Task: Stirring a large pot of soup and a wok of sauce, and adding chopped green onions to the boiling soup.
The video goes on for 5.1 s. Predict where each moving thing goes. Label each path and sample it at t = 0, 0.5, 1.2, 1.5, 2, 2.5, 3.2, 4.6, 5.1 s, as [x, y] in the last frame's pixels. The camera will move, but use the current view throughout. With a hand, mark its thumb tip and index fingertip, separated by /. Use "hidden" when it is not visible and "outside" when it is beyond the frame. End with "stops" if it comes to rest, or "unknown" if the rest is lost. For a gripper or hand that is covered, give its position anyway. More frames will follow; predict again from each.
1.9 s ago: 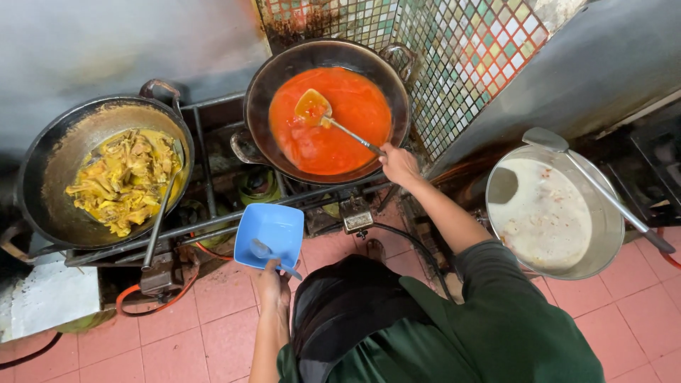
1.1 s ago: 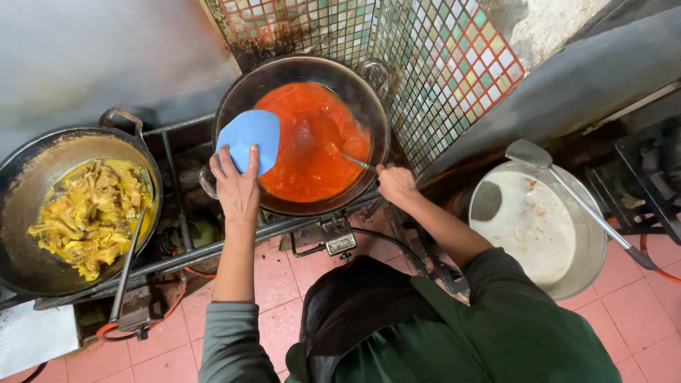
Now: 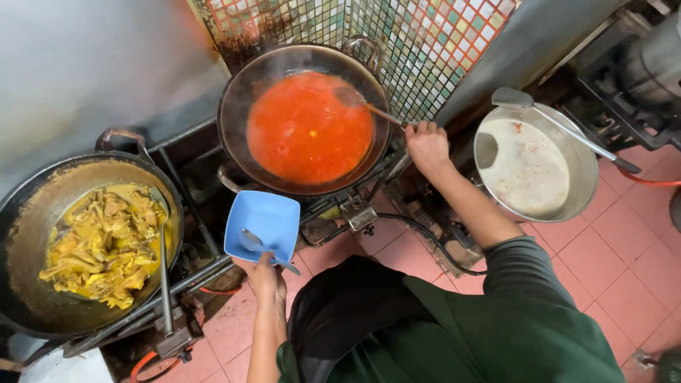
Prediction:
blue square plastic bowl: [263, 227] [276, 257] [290, 261] [295, 267] [287, 310] [292, 360] outside outside outside
small metal spoon: [267, 250] [284, 279] [302, 281] [309, 286] [303, 329] [310, 378] outside outside hidden
metal spatula with brown wooden handle: [378, 112] [361, 164] [340, 101] [363, 107] [370, 143] stops
left hand: [270, 254]/[234, 243] [288, 278]/[257, 274] [310, 282]/[273, 285] [316, 286]/[284, 289] [312, 329]/[274, 340] [315, 379]/outside outside outside outside
right hand: [414, 138]/[412, 129] [396, 173]/[394, 168] [390, 122]/[382, 109] [407, 118]/[403, 111] [374, 211]/[377, 209] [371, 223]/[370, 223] [318, 316]/[315, 312] outside outside

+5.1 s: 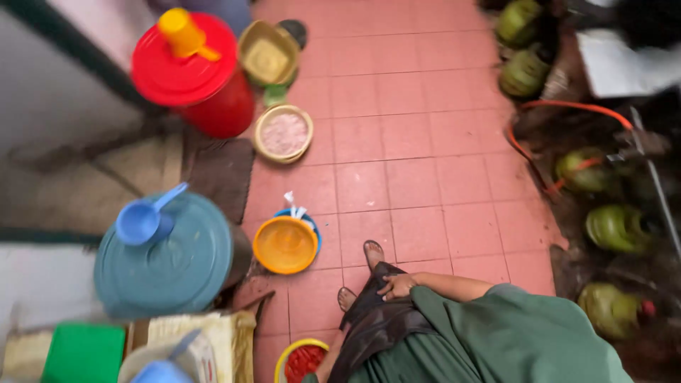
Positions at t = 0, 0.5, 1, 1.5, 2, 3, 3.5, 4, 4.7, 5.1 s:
left hand: [335, 319]/[331, 315] [430, 273]/[421, 267] [490, 254]/[487, 241] unknown
right hand: [382, 297]/[381, 290] [489, 293]/[494, 292] outside [644, 353]/[640, 350] [615, 329]/[610, 327] outside outside outside outside outside

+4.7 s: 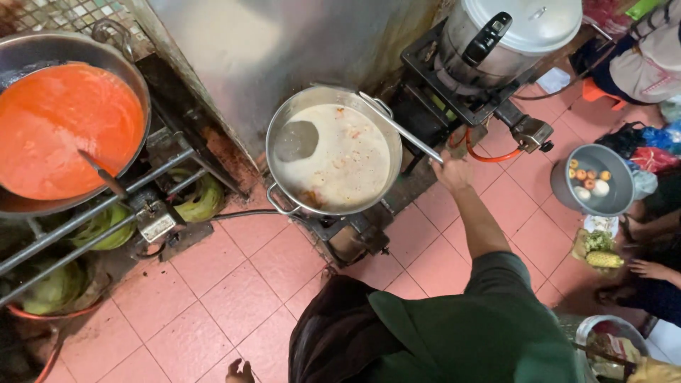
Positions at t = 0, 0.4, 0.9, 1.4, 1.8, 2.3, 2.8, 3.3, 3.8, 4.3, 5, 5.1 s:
long steel spatula with dark grip: [396, 126] [394, 144] [394, 189] [367, 178] [361, 132] [358, 136] [367, 165] [353, 170] [361, 171] [378, 166] [363, 121] [358, 116]
left hand: [251, 354]/[240, 352] outside outside [333, 378]/[324, 378] [345, 365]/[335, 365] [360, 356]/[351, 359] [358, 359]/[349, 363] [350, 359]/[341, 361] [337, 347]/[327, 348] [344, 355]/[334, 356] [371, 358]/[362, 360] [376, 363]/[368, 367]
right hand: [430, 158]/[442, 158] [432, 168]/[437, 161] [421, 189]/[423, 183] [411, 192]/[418, 191] [414, 136]/[411, 129] [383, 130]/[379, 122] [375, 153]/[374, 151] [387, 160]/[384, 158] [417, 176]/[422, 171] [445, 181]/[444, 169] [405, 153]/[409, 146] [405, 150]/[408, 142]

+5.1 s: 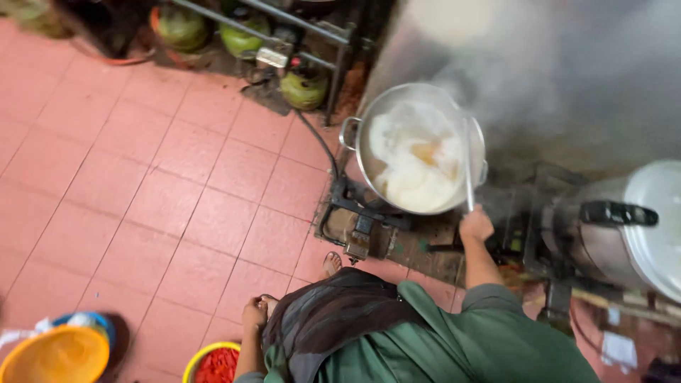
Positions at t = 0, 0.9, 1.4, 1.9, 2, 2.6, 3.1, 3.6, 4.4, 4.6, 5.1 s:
left hand: [266, 296]/[259, 292] outside outside outside outside outside outside outside outside outside outside
right hand: [466, 213]/[474, 212] [185, 317]/[168, 312] outside outside outside outside outside outside outside outside outside

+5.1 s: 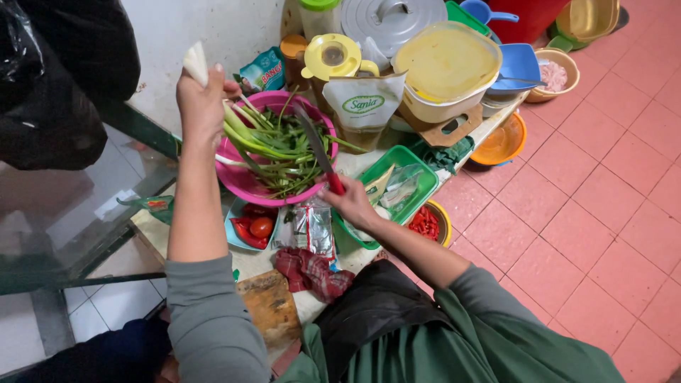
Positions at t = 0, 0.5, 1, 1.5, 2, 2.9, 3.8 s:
red-handled knife: [320, 152] [274, 100] [292, 111] [494, 222] outside outside outside
bunch of green onions: [253, 136] [199, 108] [145, 7] [576, 80] outside outside outside
left hand: [221, 68]/[216, 69] [117, 12]/[111, 11] outside outside/[532, 8] outside outside outside
right hand: [318, 194]/[316, 184] [271, 128]/[277, 129] [297, 128]/[297, 131] [476, 235]/[469, 230] outside outside outside

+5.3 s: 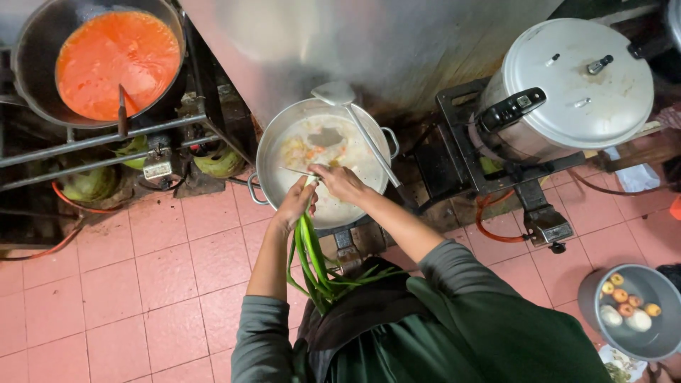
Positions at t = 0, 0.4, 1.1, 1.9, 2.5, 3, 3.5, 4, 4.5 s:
red-handled knife: [311, 174] [310, 168] [320, 161] [328, 172] [318, 182] [335, 171] [316, 178] [306, 183] [321, 168]
left hand: [316, 183]/[320, 185] [320, 188]/[319, 186] [317, 186]/[317, 185] [326, 199]/[307, 175] [325, 195]/[325, 190] [322, 196]/[306, 177] [317, 195]/[317, 187] [326, 199]/[326, 193] [329, 201]/[316, 177]
right hand: [327, 178]/[309, 168] [318, 163]/[320, 176] [325, 171]/[314, 155] [313, 172]/[317, 174] [333, 188]/[312, 176] [319, 179]/[325, 172] [323, 188]/[305, 171] [326, 180]/[324, 181] [308, 184]/[312, 181]

